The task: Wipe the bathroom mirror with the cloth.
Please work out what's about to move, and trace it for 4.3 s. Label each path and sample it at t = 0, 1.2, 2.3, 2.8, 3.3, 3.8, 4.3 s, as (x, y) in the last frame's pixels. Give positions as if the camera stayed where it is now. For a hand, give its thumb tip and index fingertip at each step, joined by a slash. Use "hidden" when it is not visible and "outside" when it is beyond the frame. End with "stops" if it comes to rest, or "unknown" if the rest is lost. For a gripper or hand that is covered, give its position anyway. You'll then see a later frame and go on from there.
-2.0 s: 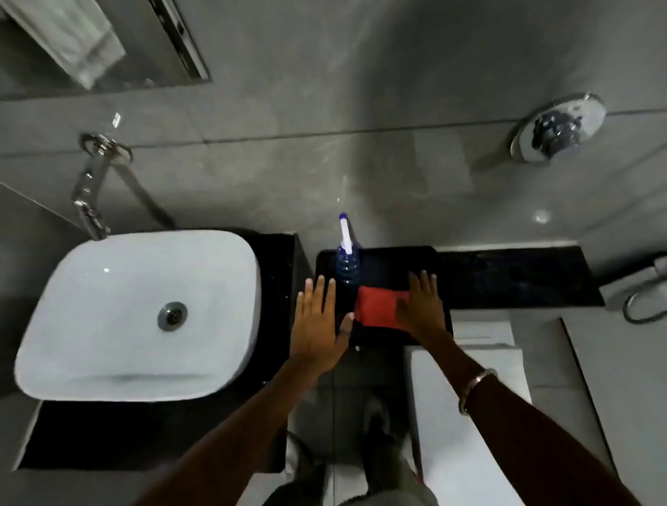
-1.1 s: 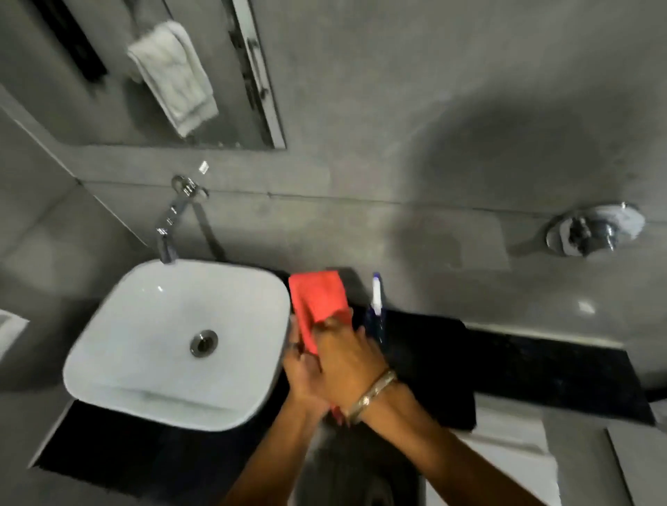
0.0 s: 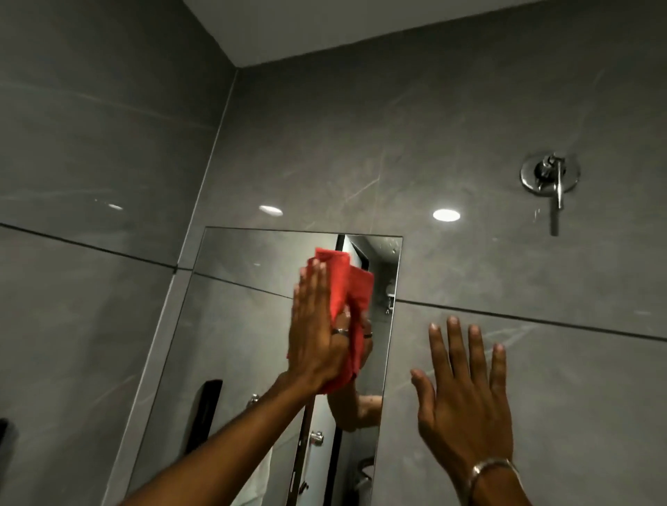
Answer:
red cloth: (329, 318) (361, 335) (340, 446) (345, 455) outside (347, 408) (348, 282)
left hand: (345, 304)/(318, 265) (393, 328)/(376, 287) (371, 431)/(354, 382) (377, 450)/(351, 405) outside (376, 392)/(354, 350) (379, 272)/(365, 232)
right hand: (421, 372)/(442, 326) (423, 318)/(439, 276) (418, 403)/(432, 357) (406, 431)/(431, 389) (406, 439)/(430, 397) (406, 446)/(428, 399) (403, 257)/(409, 231)

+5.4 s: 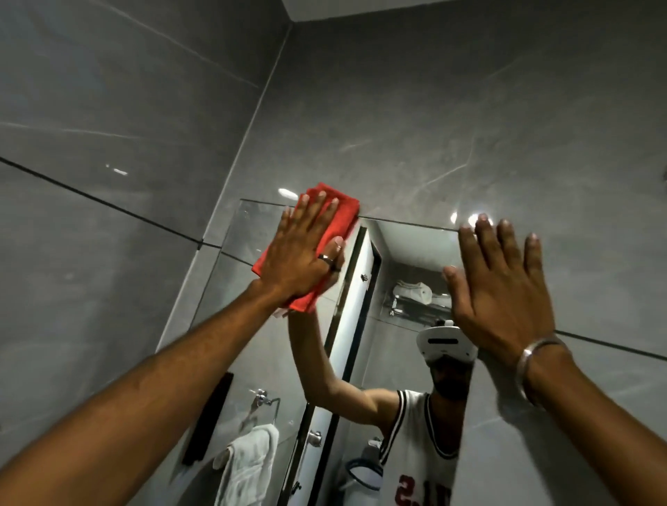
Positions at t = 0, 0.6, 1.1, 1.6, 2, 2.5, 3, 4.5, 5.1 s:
red cloth: (308, 246) (249, 237) (233, 232) (201, 321) (179, 364) (193, 353) (240, 243) outside outside
left hand: (336, 238)/(329, 198) (270, 223)/(265, 189) (253, 219)/(246, 186) (222, 309)/(212, 274) (201, 348)/(191, 314) (220, 343)/(211, 303) (262, 225)/(251, 193) outside/(208, 496) outside
right hand: (452, 272)/(471, 225) (338, 209)/(324, 188) (288, 194)/(277, 173) (281, 200)/(272, 175) (250, 260)/(242, 234) (275, 250)/(276, 214) (282, 243)/(293, 211) (225, 404)/(229, 358) (281, 468)/(275, 406)

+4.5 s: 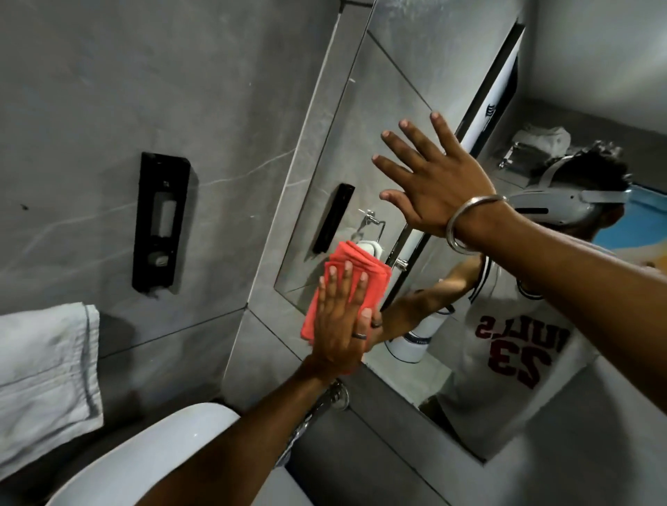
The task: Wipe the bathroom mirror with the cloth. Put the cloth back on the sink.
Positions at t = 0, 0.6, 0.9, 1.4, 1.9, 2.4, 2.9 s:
red cloth: (346, 296) (363, 321) (413, 367) (459, 393) (561, 199) (627, 310) outside
left hand: (363, 305)/(355, 268) (378, 314)/(368, 278) (429, 366)/(420, 325) (480, 397)/(473, 351) (607, 174)/(597, 110) outside outside/(498, 491)
right hand: (383, 192)/(381, 151) (440, 254)/(432, 204) (441, 259)/(437, 209) (476, 280)/(467, 231) outside outside outside/(591, 480)

